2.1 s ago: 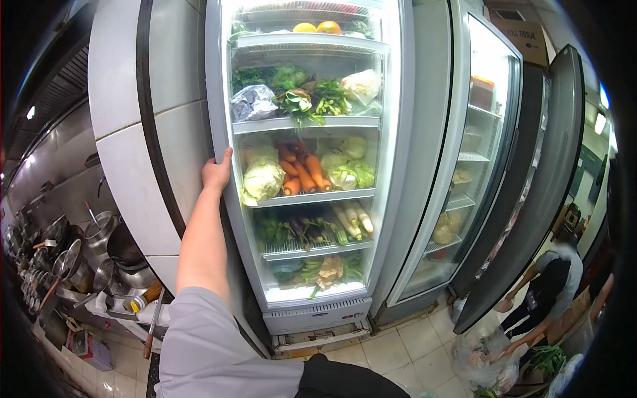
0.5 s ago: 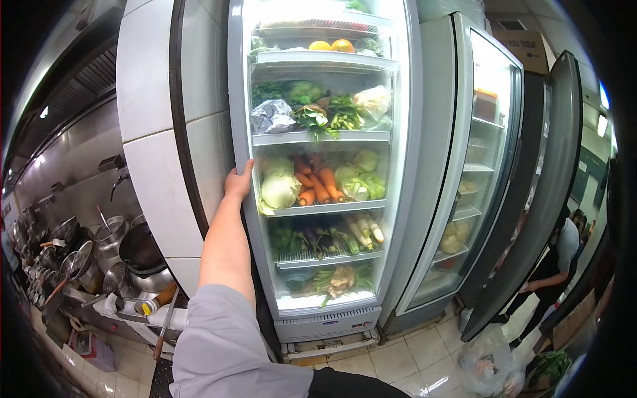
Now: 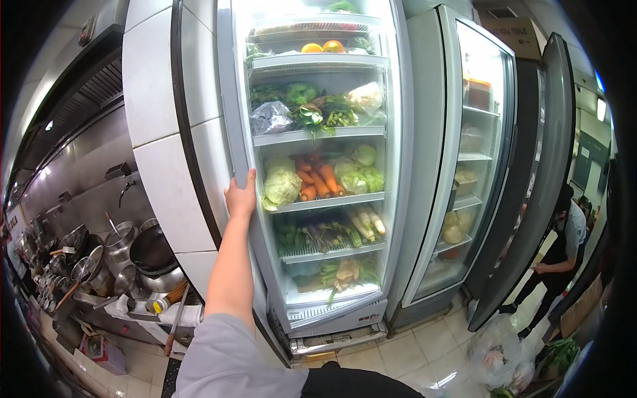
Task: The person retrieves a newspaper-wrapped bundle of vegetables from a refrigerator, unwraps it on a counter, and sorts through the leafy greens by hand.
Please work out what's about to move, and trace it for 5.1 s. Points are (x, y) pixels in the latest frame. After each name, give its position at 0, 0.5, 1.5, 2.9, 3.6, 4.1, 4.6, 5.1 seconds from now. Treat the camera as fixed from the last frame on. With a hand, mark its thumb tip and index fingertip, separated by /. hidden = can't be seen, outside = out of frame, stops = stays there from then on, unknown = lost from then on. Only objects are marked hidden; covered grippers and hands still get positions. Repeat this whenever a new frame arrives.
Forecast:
glass refrigerator door: hidden (325, 187) (477, 186) (429, 141) stops
bunch of curly green herbs: (265, 95) (265, 95) (265, 95) (257, 96) (267, 85) (277, 79) (282, 74) (281, 75)

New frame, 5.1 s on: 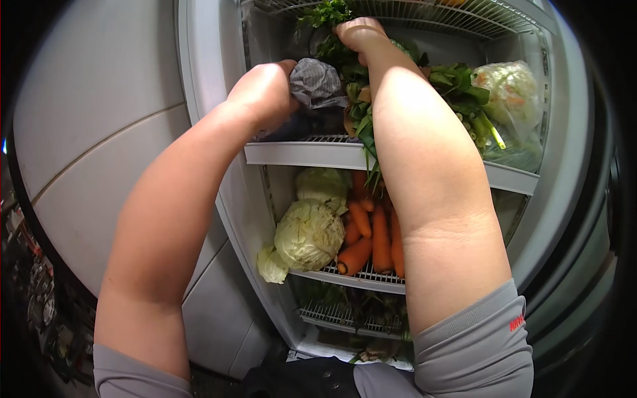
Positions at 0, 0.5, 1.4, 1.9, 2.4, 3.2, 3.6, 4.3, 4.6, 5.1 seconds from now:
newspaper-wrapped bundle of greens: (311, 98) (288, 88) (238, 125) (194, 166) (174, 147) (130, 302) (50, 333) hidden hidden hidden
left hand: (294, 103)/(292, 70) (269, 74)/(277, 45) unknown

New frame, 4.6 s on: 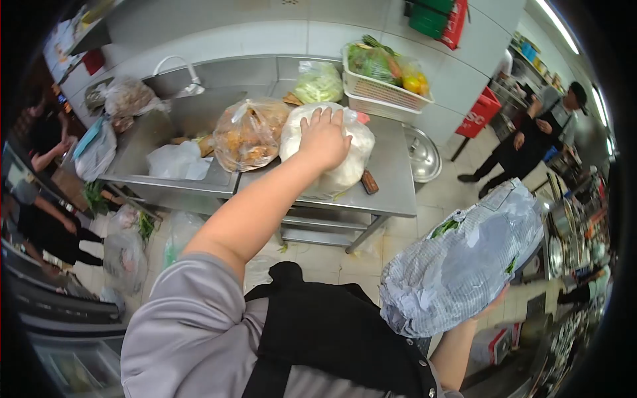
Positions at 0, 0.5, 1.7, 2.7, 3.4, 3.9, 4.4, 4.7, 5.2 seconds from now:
newspaper-wrapped bundle of greens: (463, 261) (468, 215) (468, 185) (463, 194) (408, 147) (369, 153) (377, 152) stops
plastic bag of white food: (327, 149) (329, 148) (314, 100) (308, 97) stops
thin rubber band: hidden hidden hidden hidden (417, 138) (366, 151) (367, 142) (367, 141) (357, 138)
left hand: (349, 137)/(339, 113) (341, 130)/(333, 117) (310, 72)/(302, 67) (350, 175)/(345, 173) (375, 149)/(364, 138) (353, 183)/(349, 188) (357, 150)/(353, 147) (355, 150)/(355, 148) (346, 145)/(343, 143)
right hand: (507, 283)/(491, 252) (512, 227)/(493, 207) (506, 188)/(494, 178) (504, 193)/(489, 176) (434, 141)/(418, 137) (366, 172)/(375, 139) (365, 174)/(380, 141) (364, 178)/(377, 144) (364, 173)/(376, 142)

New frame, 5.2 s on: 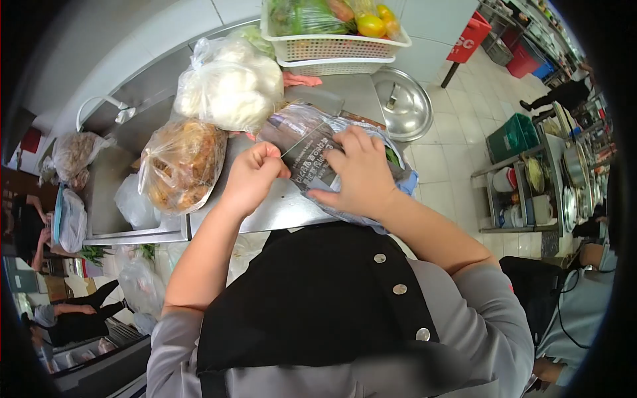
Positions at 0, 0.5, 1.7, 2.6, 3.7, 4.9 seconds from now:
newspaper-wrapped bundle of greens: (333, 161) (329, 161) (301, 164) (340, 153) (335, 167) (314, 167)
thin rubber band: (297, 145) (270, 119) hidden hidden hidden hidden
left hand: (283, 162)/(279, 160) (251, 113)/(244, 108) (251, 133)/(251, 135) (285, 134)/(277, 118) (304, 194)/(295, 156) (284, 204)/(282, 193)
right hand: (318, 193)/(325, 144) (302, 191)/(304, 137) (304, 178)/(289, 153) (353, 84)/(353, 89) (361, 123)/(368, 83) (354, 207)/(358, 199)

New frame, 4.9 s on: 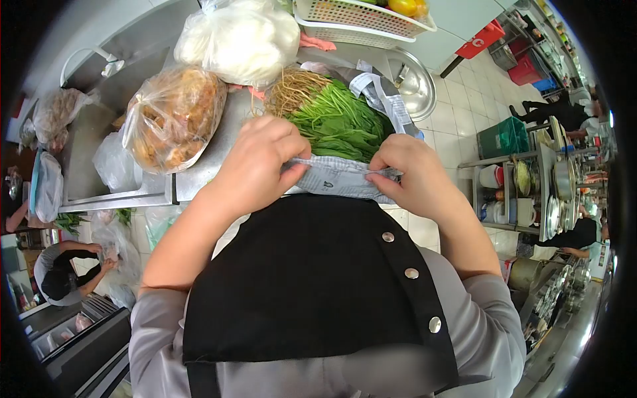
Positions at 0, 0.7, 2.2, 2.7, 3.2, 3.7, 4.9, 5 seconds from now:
newspaper-wrapped bundle of greens: (338, 129) (334, 140) (327, 134) (325, 138) (323, 146) (321, 149) (324, 142) (323, 143)
left hand: (299, 166)/(300, 154) (305, 197)/(301, 187) (289, 133)/(285, 128) (279, 148)/(278, 148) (284, 136)/(281, 128) (281, 133)/(280, 127) (288, 168)/(284, 146) (288, 166)/(284, 146)
right hand: (374, 178)/(381, 170) (391, 200)/(395, 192) (351, 142)/(347, 131) (330, 119)/(327, 112) (311, 120)/(307, 112) (296, 124)/(297, 121) (328, 136)/(329, 127) (330, 135)/(331, 127)

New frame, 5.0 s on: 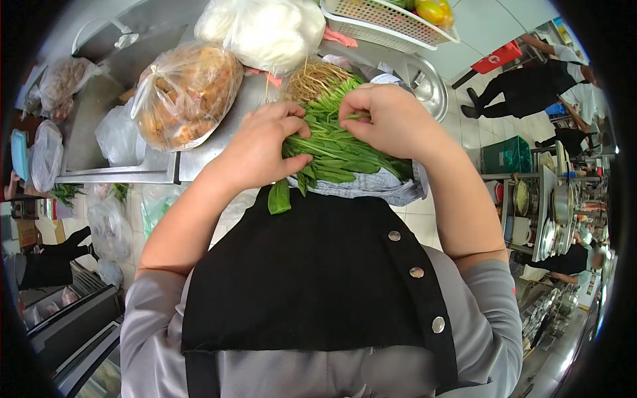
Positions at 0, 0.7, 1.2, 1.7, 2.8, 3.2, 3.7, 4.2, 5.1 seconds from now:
left hand: (301, 156)/(300, 136) (302, 145)/(299, 135) (302, 133)/(299, 128) (301, 129)/(304, 125) (300, 138)/(300, 127) (302, 133)/(306, 124) (298, 131)/(301, 124) (300, 138)/(301, 131) (306, 133)/(302, 128)
right hand: (349, 129)/(350, 122) (353, 134)/(351, 135) (358, 97)/(355, 96) (320, 119)/(324, 116) (336, 136)/(338, 126) (321, 129)/(323, 120) (332, 128)/(336, 123) (324, 130)/(330, 125) (341, 132)/(346, 123)

